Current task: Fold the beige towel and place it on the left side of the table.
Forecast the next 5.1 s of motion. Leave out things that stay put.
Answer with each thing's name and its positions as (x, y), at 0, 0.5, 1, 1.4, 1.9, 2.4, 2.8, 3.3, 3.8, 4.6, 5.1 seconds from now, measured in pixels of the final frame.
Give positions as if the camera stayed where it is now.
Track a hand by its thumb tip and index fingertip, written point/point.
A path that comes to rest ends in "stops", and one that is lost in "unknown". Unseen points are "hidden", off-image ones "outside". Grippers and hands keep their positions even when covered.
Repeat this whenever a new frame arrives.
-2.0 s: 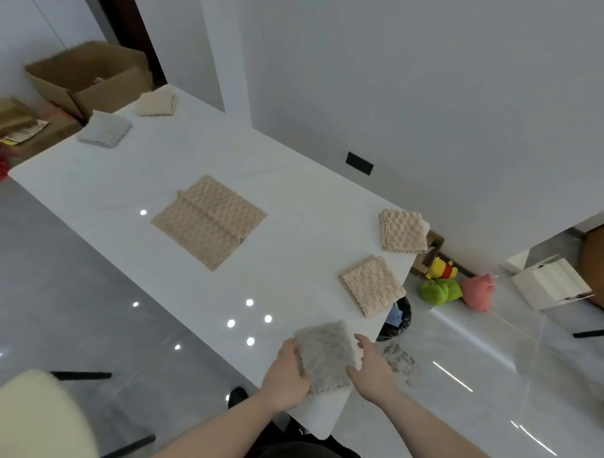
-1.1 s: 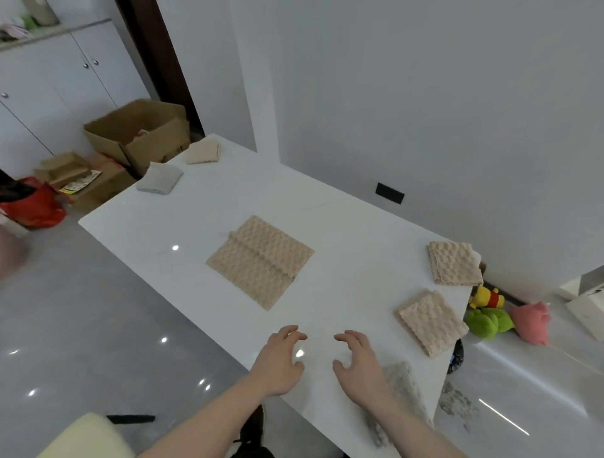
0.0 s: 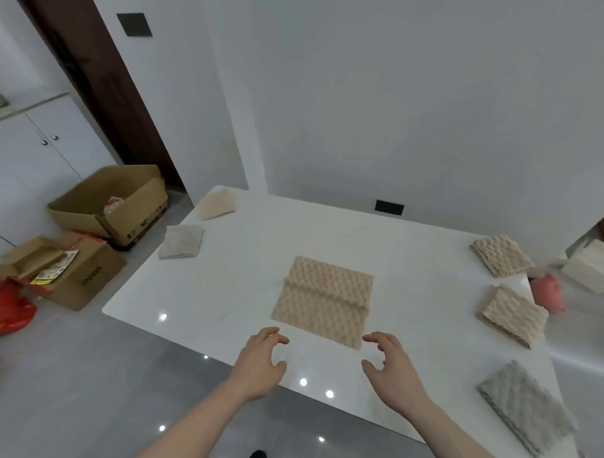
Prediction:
beige textured towel: (325, 300) (325, 300) (325, 300) (321, 306) (319, 308) (308, 318) (295, 337) (281, 343) (297, 340) (296, 329) (288, 350)
left hand: (282, 360)/(288, 339) (259, 329)/(272, 315) (283, 326)/(290, 309) (278, 326)/(287, 320) (277, 325)/(284, 321) (273, 339)/(270, 335) (243, 338)/(245, 336) (213, 298)/(219, 299) (247, 299)/(253, 303) (252, 293)/(258, 293) (246, 326)/(248, 327)
right hand: (366, 362)/(362, 339) (331, 350)/(333, 331) (330, 344)/(339, 329) (332, 347)/(337, 332) (335, 351)/(335, 342) (333, 358)/(329, 354) (327, 367)/(319, 366) (329, 342)/(324, 340) (342, 324)/(337, 324) (340, 322)/(333, 320) (329, 366)/(323, 367)

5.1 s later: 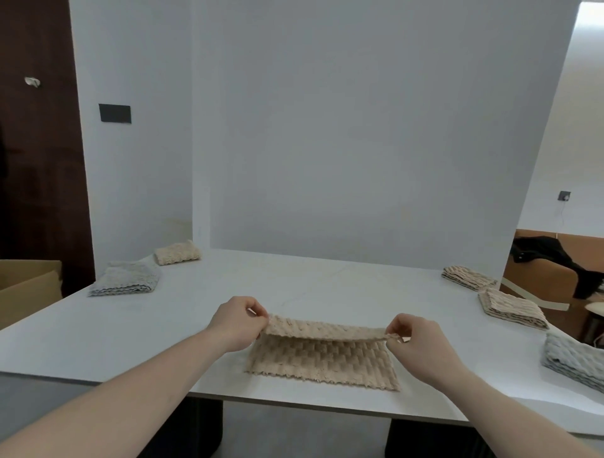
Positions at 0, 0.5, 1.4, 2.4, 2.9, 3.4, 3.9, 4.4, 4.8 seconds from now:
beige textured towel: (325, 351) (323, 354) (322, 341) (322, 341) (320, 341) (321, 340) (302, 334) (289, 335) (292, 335)
left hand: (262, 320)/(266, 321) (259, 348)/(262, 351) (332, 346)/(326, 322) (311, 358)/(306, 334) (270, 334)/(260, 316) (276, 338)/(260, 316) (267, 330)/(259, 310) (261, 324)/(266, 328) (270, 329)/(265, 340)
right hand: (394, 344)/(389, 344) (393, 379)/(387, 380) (346, 348)/(352, 323) (353, 353)/(355, 327) (370, 342)/(386, 339) (373, 338)/(377, 332) (324, 292)/(329, 294) (307, 305)/(304, 301) (309, 338)/(318, 314)

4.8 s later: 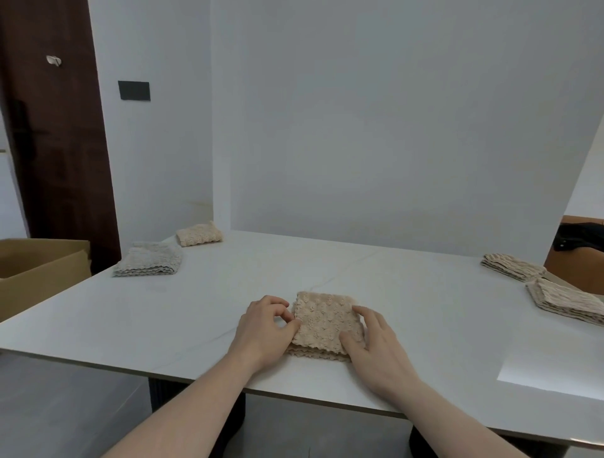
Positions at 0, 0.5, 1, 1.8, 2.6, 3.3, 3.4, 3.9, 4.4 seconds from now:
beige textured towel: (325, 325) (318, 327) (318, 327) (326, 326) (328, 329) (355, 287) (344, 283) (240, 255) (132, 264)
left hand: (301, 318)/(296, 329) (300, 315)/(302, 301) (306, 327)/(307, 306) (308, 327)/(297, 322) (309, 333)/(299, 334) (329, 276)/(321, 270) (317, 269)/(311, 263) (199, 243)/(206, 236) (75, 251)/(91, 245)
right hand: (345, 330)/(353, 303) (330, 327)/(334, 304) (332, 329)/(342, 306) (351, 337)/(352, 325) (351, 331)/(361, 316) (387, 270)/(386, 278) (376, 268)/(374, 275) (263, 239)/(269, 244) (141, 243)/(158, 248)

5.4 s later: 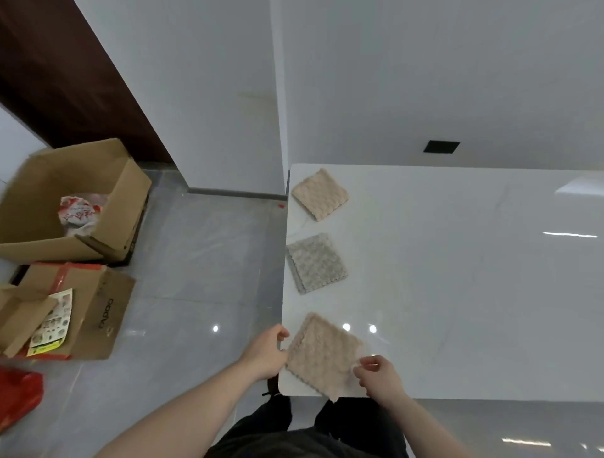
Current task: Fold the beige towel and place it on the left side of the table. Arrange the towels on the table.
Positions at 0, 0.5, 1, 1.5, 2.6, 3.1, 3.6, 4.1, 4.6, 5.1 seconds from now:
left hand: (292, 350)/(288, 333) (304, 339)/(299, 330) (292, 345)/(286, 339) (288, 358)/(302, 335) (306, 253)/(301, 252) (301, 270)/(291, 267) (304, 274)/(308, 250) (305, 272)/(311, 250) (303, 206)/(300, 192) (306, 200)/(312, 195)
right hand: (353, 375)/(360, 367) (342, 360)/(353, 351) (336, 351)/(340, 338) (333, 366)/(329, 331) (332, 266)/(339, 268) (340, 269)/(345, 253) (329, 278)/(330, 251) (325, 275)/(330, 257) (339, 215)/(347, 214) (329, 200)/(345, 201)

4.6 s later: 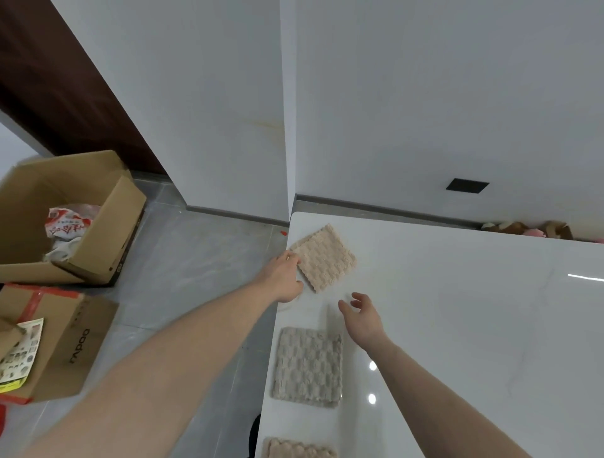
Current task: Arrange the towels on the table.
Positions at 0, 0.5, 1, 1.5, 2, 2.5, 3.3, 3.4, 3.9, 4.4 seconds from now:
left hand: (298, 281)/(298, 259) (304, 269)/(313, 260) (297, 267)/(307, 257) (295, 276)/(298, 259) (293, 301)/(307, 268) outside/(273, 424) outside outside outside outside
right hand: (342, 300)/(353, 293) (333, 273)/(353, 269) (336, 264)/(344, 253) (340, 274)/(342, 252) (336, 297)/(335, 269) outside/(333, 423) outside outside outside outside

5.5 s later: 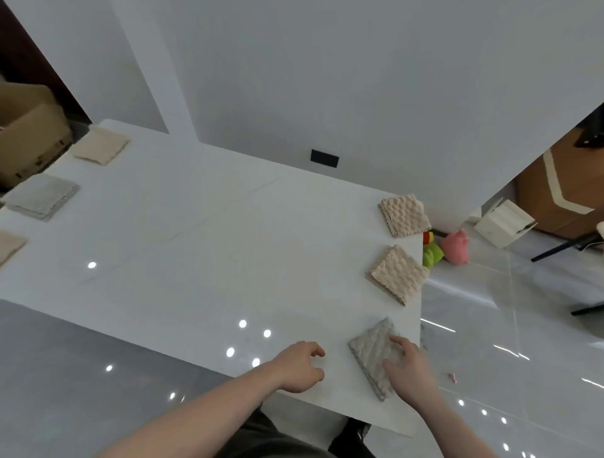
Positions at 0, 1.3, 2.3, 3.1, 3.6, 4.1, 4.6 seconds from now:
gray folded towel: (377, 357) (381, 373) (384, 375) (379, 374) stops
left hand: (320, 369)/(323, 350) (377, 380)/(358, 360) (373, 383)/(383, 358) (391, 284)/(385, 272) (386, 285)/(385, 276) (388, 311)/(393, 288) (388, 321)/(388, 294)
right hand: (387, 363)/(390, 339) (405, 389)/(412, 387) (409, 396)/(396, 370) (429, 273)/(442, 269) (421, 267)/(422, 266) (419, 293)/(410, 271) (417, 309)/(405, 281)

